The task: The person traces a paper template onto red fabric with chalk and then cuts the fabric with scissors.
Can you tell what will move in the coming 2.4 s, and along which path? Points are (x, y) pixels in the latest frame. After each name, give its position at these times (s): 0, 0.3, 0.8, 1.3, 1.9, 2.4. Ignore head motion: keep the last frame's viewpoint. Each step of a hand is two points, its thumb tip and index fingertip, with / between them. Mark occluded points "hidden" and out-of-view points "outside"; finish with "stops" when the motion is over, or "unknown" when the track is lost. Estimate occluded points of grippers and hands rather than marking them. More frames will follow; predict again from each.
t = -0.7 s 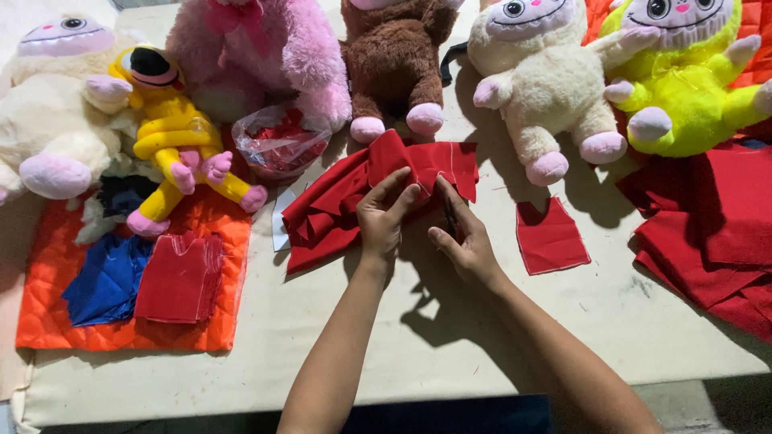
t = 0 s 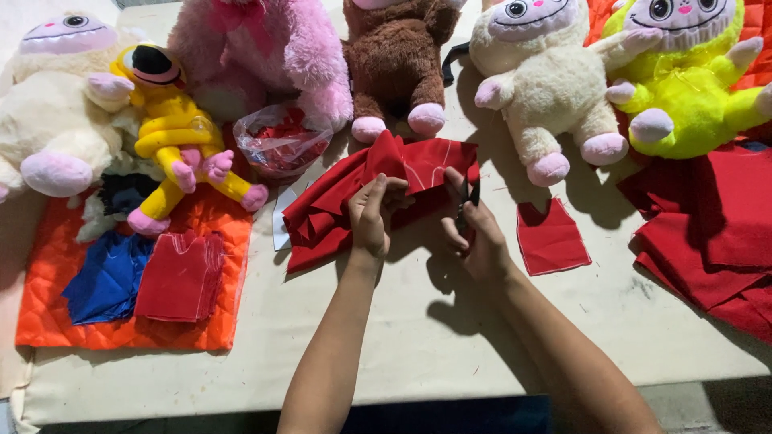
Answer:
small black scissors (thread snips): (466, 211) (490, 195) (480, 200) (463, 214) (447, 215) (448, 216)
left hand: (380, 173)/(402, 180) (373, 177)/(368, 178) (417, 189)/(405, 211) (413, 183)/(396, 154) (423, 190)/(416, 175) (424, 196)/(414, 174)
right hand: (470, 201)/(448, 172) (497, 193)/(475, 162) (489, 200)/(460, 156) (467, 215)/(438, 174) (447, 214)/(435, 220) (447, 211)/(440, 232)

